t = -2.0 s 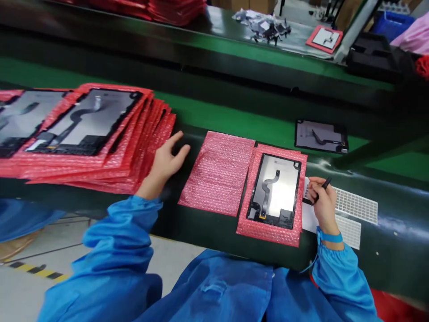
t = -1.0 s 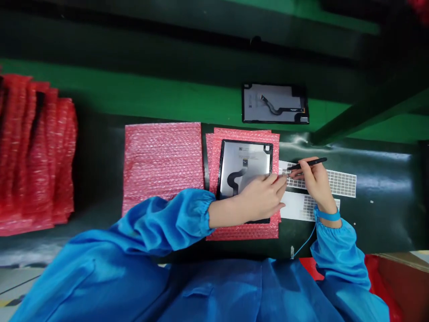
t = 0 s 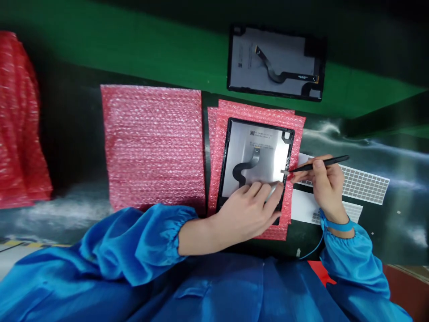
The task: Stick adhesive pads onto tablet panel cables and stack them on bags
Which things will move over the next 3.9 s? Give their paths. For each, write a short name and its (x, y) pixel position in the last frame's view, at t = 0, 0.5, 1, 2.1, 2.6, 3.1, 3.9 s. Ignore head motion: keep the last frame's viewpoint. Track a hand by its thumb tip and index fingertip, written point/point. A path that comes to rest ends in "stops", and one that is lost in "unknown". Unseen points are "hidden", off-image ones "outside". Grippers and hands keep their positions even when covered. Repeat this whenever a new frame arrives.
black tweezers: (320, 164) (316, 158) (317, 158) (356, 168) (369, 184) (370, 191) (349, 214)
tablet panel with flex cable: (276, 63) (276, 63) (276, 63) (219, 49) (209, 46) (160, 2) (163, 147)
left hand: (280, 212)/(280, 185) (280, 202)/(281, 176) (280, 200)/(282, 170) (196, 48)/(144, 25) (186, 51)/(159, 45) outside (261, 210)/(265, 192)
right hand: (317, 157)/(312, 163) (311, 153)/(306, 158) (311, 153)/(307, 159) (359, 162)/(346, 163) (377, 181)/(358, 175) (384, 192)/(364, 179) (347, 210)/(339, 208)

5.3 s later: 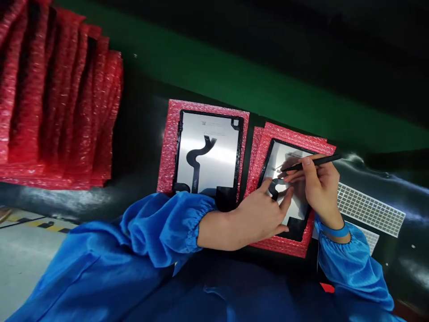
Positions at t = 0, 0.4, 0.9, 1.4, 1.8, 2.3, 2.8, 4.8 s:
black tweezers: (312, 164) (298, 159) (297, 159) (298, 159) (329, 180) (333, 188) (348, 192) (340, 191)
tablet panel with flex cable: (288, 188) (288, 188) (288, 188) (288, 188) (288, 188) (289, 192) (199, 143) (152, 146)
tablet panel with flex cable: (208, 157) (208, 157) (208, 157) (208, 157) (208, 157) (208, 157) hidden (299, 187)
pink bubble wrap bag: (286, 190) (286, 190) (286, 190) (286, 190) (286, 190) (283, 201) (201, 161) (147, 153)
pink bubble wrap bag: (204, 157) (204, 157) (204, 157) (204, 157) (204, 157) (204, 157) (204, 157) (287, 194)
left hand: (288, 227)/(291, 189) (284, 230)/(289, 190) (280, 230)/(286, 196) (284, 229)/(285, 195) (257, 163)/(250, 162) (277, 163)/(277, 158) (170, 111)/(165, 76) (257, 186)/(264, 159)
right hand: (305, 157)/(302, 162) (288, 153)/(286, 158) (286, 153)/(285, 158) (289, 153)/(287, 157) (331, 174)/(322, 176) (338, 183)/(326, 179) (365, 189)/(346, 185) (327, 192)/(325, 187)

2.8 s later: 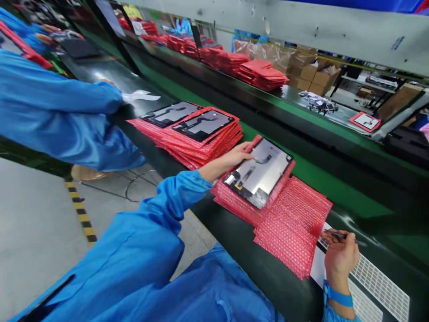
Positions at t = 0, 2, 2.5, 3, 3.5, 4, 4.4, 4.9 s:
black tweezers: (340, 237) (334, 235) (364, 258) (344, 241) (346, 240) (338, 224) stops
tablet panel with flex cable: (259, 172) (235, 168) stops
tablet panel with flex cable: hidden (303, 226) (294, 219) (299, 213) stops
pink bubble wrap bag: (255, 180) (231, 170) stops
pink bubble wrap bag: (229, 201) (294, 223) (292, 216) (296, 210) stops
left hand: (255, 157)/(257, 147) (278, 204)/(285, 191) (279, 210)/(290, 202) (309, 281)/(316, 251) (308, 277)/(318, 253) (307, 250)/(311, 234) (307, 250)/(311, 234) (308, 251)/(311, 227)
right hand: (350, 231)/(340, 233) (324, 233)/(324, 233) (368, 247)/(355, 246) (336, 233)/(331, 236) (339, 233)/(333, 237) (333, 216)/(325, 223) (331, 216)/(324, 223) (335, 217)/(328, 223)

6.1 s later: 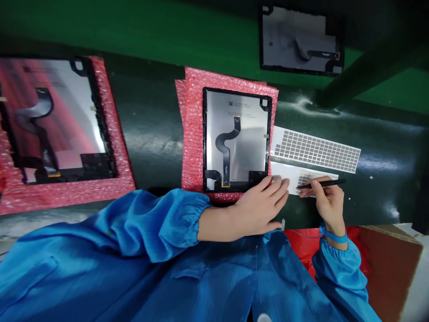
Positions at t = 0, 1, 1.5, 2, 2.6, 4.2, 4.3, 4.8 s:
black tweezers: (322, 184) (246, 108) (245, 108) (246, 106) (284, 130) (323, 121) (328, 124) (311, 137)
tablet panel with flex cable: (302, 40) (302, 40) (302, 40) (302, 40) (302, 40) outside outside (234, 144)
left hand: (282, 224)/(287, 190) (252, 187)/(250, 153) (250, 184)/(250, 153) (248, 184)/(245, 155) (219, 134)/(221, 138) outside outside (218, 59)/(216, 64)
right hand: (311, 181)/(308, 184) (230, 97)/(238, 113) (230, 101)/(237, 116) (229, 99)/(236, 112) (279, 121)/(276, 129) (330, 117)/(317, 122) (333, 116)/(321, 119) (301, 132)/(300, 138)

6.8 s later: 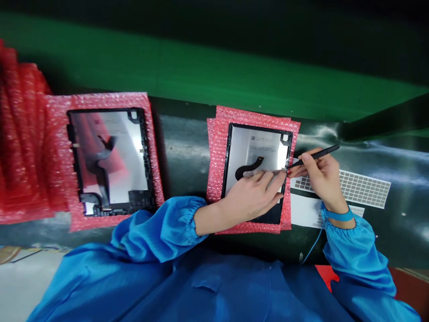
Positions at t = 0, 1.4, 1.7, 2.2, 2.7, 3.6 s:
black tweezers: (314, 157) (340, 223) (345, 223) (315, 174) (263, 144) (281, 151)
left hand: (280, 192)/(282, 173) (292, 255)/(306, 222) (290, 262)/(303, 222) (277, 212)/(267, 191) (273, 206)/(263, 176) (249, 177)/(238, 171)
right hand: (302, 153)/(301, 159) (325, 219)/(323, 219) (332, 216)/(328, 219) (305, 164)/(301, 169) (248, 138)/(253, 145) (271, 141)/(273, 149)

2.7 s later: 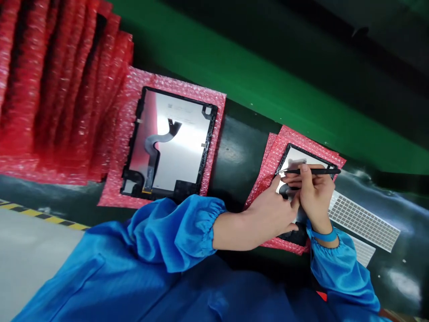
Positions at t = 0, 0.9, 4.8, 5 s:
black tweezers: (312, 172) (330, 184) (352, 212) (351, 212)
left hand: (297, 227)/(292, 196) (287, 196)/(273, 186) (298, 155)/(288, 145) (295, 158)/(291, 149)
right hand: (301, 163)/(297, 168) (326, 174)/(318, 178) (348, 209)/(337, 205) (347, 208)/(338, 205)

